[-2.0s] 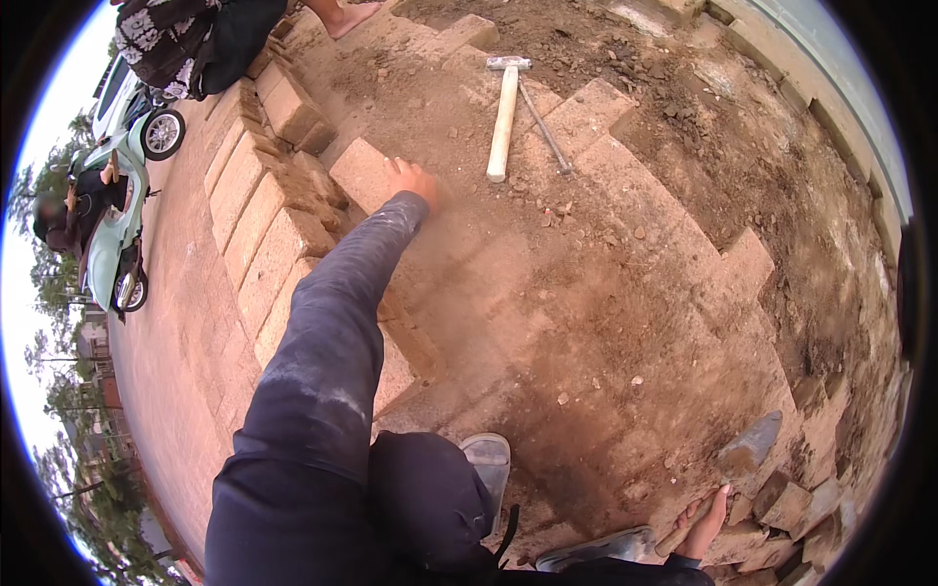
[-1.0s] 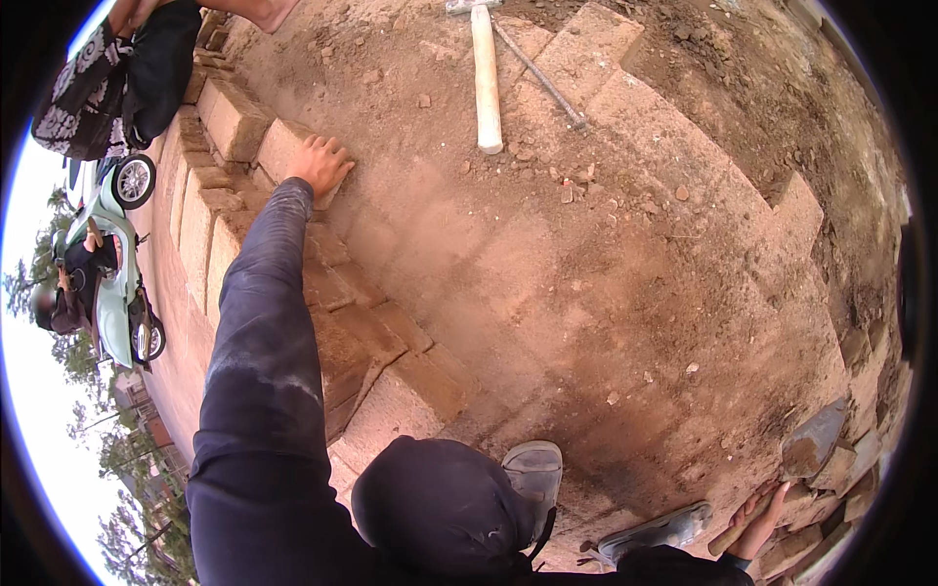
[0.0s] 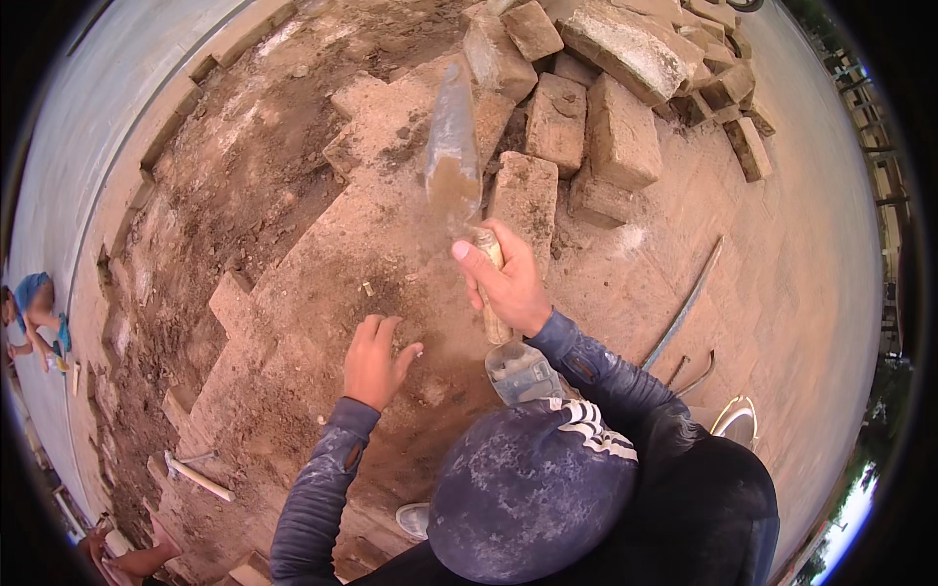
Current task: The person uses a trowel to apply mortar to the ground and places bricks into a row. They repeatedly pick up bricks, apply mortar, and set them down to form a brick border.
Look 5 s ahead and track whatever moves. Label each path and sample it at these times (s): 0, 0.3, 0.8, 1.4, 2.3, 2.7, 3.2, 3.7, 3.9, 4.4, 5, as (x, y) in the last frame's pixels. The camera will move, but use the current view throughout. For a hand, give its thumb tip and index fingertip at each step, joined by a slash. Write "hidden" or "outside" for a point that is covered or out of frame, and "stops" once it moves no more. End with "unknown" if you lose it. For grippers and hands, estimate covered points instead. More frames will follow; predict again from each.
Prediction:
metal trowel with wooden handle: (454, 183) (658, 140) (580, 174) (355, 275) (356, 245) (335, 274) (355, 260) (369, 274) (328, 279) (325, 260) (334, 268)
tan paving brick: (523, 202) (524, 210) (422, 223) (310, 299) (301, 263) (305, 267) (302, 265) (313, 262) (295, 267) (290, 264) (288, 262)
left hand: (415, 348)/(397, 322) (545, 271)/(473, 249) (420, 278)/(354, 177) (310, 346)/(257, 266) (285, 222)/(247, 241) (274, 221)/(247, 245) (268, 221)/(247, 242) (260, 228)/(247, 241) (247, 239)/(243, 245) stops
right hand: (459, 249)/(458, 242) (637, 178)/(629, 189) (580, 217)/(569, 221) (394, 294)/(399, 300) (381, 272)/(391, 282) (365, 300)/(380, 305) (369, 270)/(382, 278) (382, 289)/(394, 304) (362, 296)/(375, 299) (358, 278)/(376, 278) (368, 301)/(386, 306)

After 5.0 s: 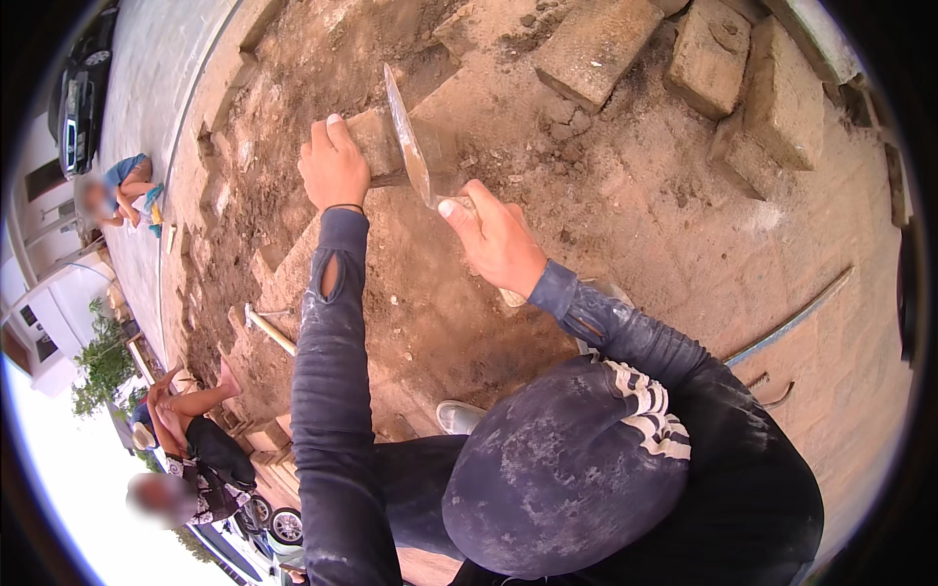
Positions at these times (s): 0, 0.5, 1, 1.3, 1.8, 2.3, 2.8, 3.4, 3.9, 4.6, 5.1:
metal trowel with wooden handle: (415, 164) (453, 172) (460, 166) (503, 150) (471, 164) (464, 195) (464, 186) (471, 177) (467, 196) (458, 172) (614, 134)
tan paving brick: (378, 146) (389, 149) (396, 147) (410, 178) (407, 195) (414, 202) (411, 201) (403, 200) (395, 206) (365, 231) (334, 355)
left hand: (337, 119)/(332, 125) (337, 118)/(332, 123) (402, 132)/(325, 123) (384, 221)/(362, 126) (399, 244)/(344, 183) (395, 255)/(362, 178) (401, 253)/(368, 175) (424, 248)/(377, 172) (401, 261)/(352, 190) (409, 245)/(362, 156) (400, 297)/(345, 250)
right hand: (444, 206)/(467, 212) (472, 191)/(486, 203) (476, 184)/(491, 192) (518, 180)/(524, 198) (500, 192)/(525, 200) (496, 209)/(518, 220) (495, 202)/(521, 209) (505, 212)/(533, 226) (508, 219)/(534, 213) (519, 143)/(548, 106) (652, 177)/(662, 166)

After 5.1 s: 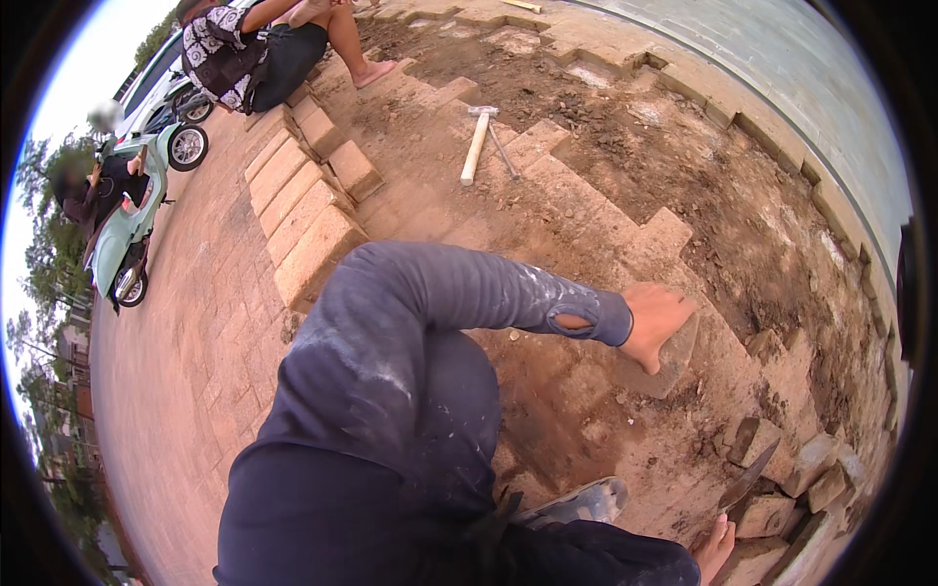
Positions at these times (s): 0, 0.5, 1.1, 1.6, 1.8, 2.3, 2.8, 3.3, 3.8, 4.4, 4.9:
metal trowel with wooden handle: (742, 485) (721, 409) (722, 377) (705, 371) (704, 361) (703, 394) (734, 394) (690, 290) (637, 273) (635, 352) (661, 365)
tan paving brick: (663, 352) (425, 190) (408, 204) (406, 211) (398, 204) (388, 213) (381, 212) (388, 206) (389, 211) (389, 211) (375, 205)
left hand: (647, 365)/(683, 309) (427, 203)/(428, 151) (391, 188)/(409, 157) (438, 195)/(424, 182) (442, 220)/(424, 204) (412, 249)/(412, 231) (403, 245)/(405, 235) (438, 229)/(438, 231) (454, 224)/(451, 223) (520, 322)/(511, 320) (401, 221)/(407, 213)
right hand: (727, 514)/(721, 514) (716, 448)/(708, 473) (720, 417)/(720, 437) (696, 403)/(707, 422) (691, 413)/(711, 403) (689, 424)/(696, 437) (720, 429)/(719, 434) (703, 317)/(727, 336) (659, 311)/(688, 320) (645, 381)/(654, 402) (662, 402)/(660, 413)

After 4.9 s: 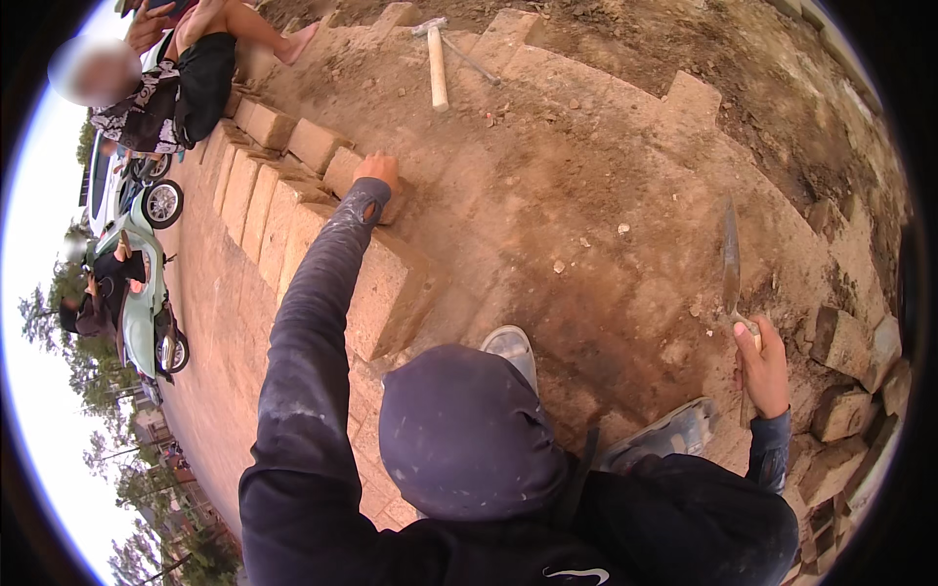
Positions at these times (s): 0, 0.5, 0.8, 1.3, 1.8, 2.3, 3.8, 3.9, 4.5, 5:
metal trowel with wooden handle: (731, 275) (718, 268) (716, 256) (694, 272) (821, 388) (805, 462) (766, 299) (767, 283) (746, 263) (725, 281)
tan paving brick: (356, 182) (368, 181) (381, 171) (381, 171) (381, 171) (381, 171) (381, 171) (381, 171) hidden hidden
tan paving brick: (841, 341) (841, 341) (841, 341) (841, 341) (841, 341) (848, 356) (723, 215) (727, 224) (697, 201) (708, 227)
left hand: (392, 185)/(395, 174) (397, 186)/(397, 175) (397, 161)/(390, 162) (492, 133)/(477, 130) (767, 244)/(773, 217) (815, 365)/(845, 307) (741, 188)/(711, 143) (740, 196)/(711, 163) (653, 218)/(681, 139) (662, 239)/(699, 165)
right hand: (740, 323)/(739, 332) (728, 316)/(729, 325) (726, 303)/(729, 314) (703, 314)/(709, 324) (793, 393)/(785, 397) (784, 457)/(777, 459) (757, 341)/(744, 339) (754, 324)/(741, 323) (745, 312)/(726, 317) (726, 304)/(720, 315)

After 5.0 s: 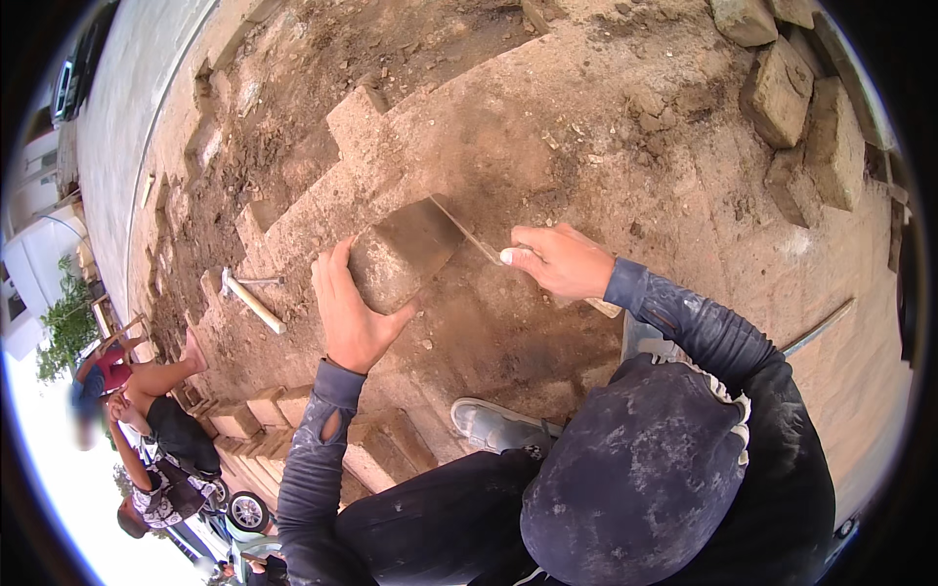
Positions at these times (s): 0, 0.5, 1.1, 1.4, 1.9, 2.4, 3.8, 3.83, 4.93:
metal trowel with wooden handle: (479, 243) (461, 232) (454, 246) (423, 271) (457, 229) (448, 231) (458, 197) (462, 193) (451, 216)
tan paving brick: (403, 253) (401, 254) (394, 257) (391, 259) (396, 257) (381, 247) (380, 218) stops
left hand: (408, 291)/(344, 236) (403, 295)/(340, 239) (393, 294)/(332, 240) (393, 294)/(329, 241) (400, 293)/(336, 239) (391, 264)/(315, 231) (390, 232)/(303, 187) (389, 223)/(301, 188) (344, 212)/(307, 217)
right hand: (498, 260)/(518, 260) (481, 240)/(503, 241) (484, 250)/(502, 252) (465, 267)/(488, 267) (472, 241)/(497, 248) (482, 245)/(506, 249) (479, 219)/(498, 232) (484, 214)/(502, 230) (471, 230)/(489, 250)

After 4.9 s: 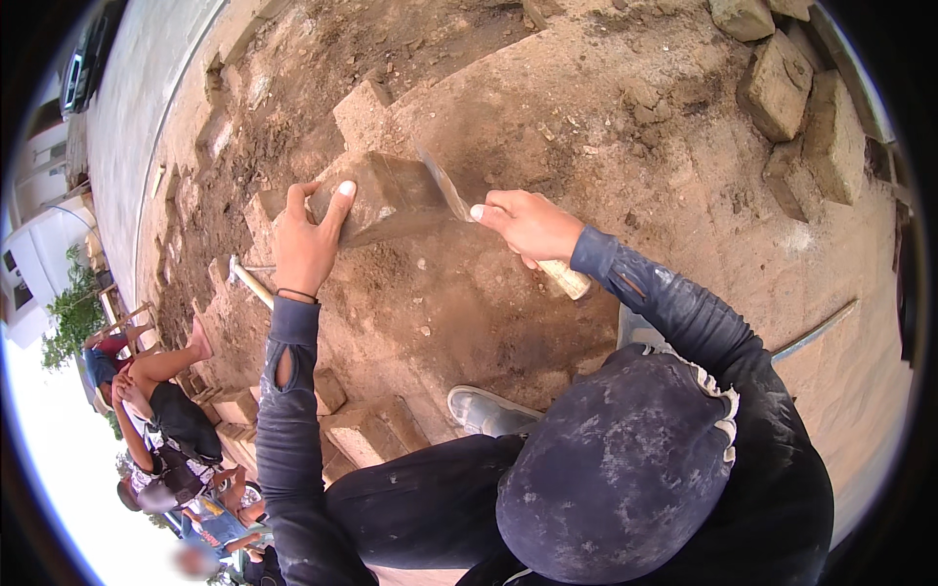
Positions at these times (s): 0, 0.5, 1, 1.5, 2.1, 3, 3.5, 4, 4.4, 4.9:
metal trowel with wooden handle: (451, 195) (465, 186) (459, 191) (476, 222) (447, 187) (354, 107) (370, 147) (353, 132) (409, 186) (374, 136)
tan paving brick: (381, 198) (385, 190) (374, 193) (374, 179) (384, 175) (384, 166) (395, 161) (383, 167) (376, 179) (382, 170)
left hand: (350, 189)/(315, 195) (342, 190)/(319, 184) (330, 191)/(322, 183) (330, 175)/(340, 169) (356, 160)/(349, 153) (326, 167)/(347, 164) (339, 159)/(363, 158) (398, 214)/(345, 152) (400, 214)/(349, 169) (401, 210)/(349, 168)
right hand: (470, 209)/(488, 230) (481, 200)/(498, 220) (485, 223)/(495, 240) (534, 241)/(541, 216) (515, 233)/(521, 205) (389, 85)/(425, 46) (412, 134)/(450, 89) (468, 211)/(467, 160) (503, 210)/(475, 183) (461, 169)/(440, 139)

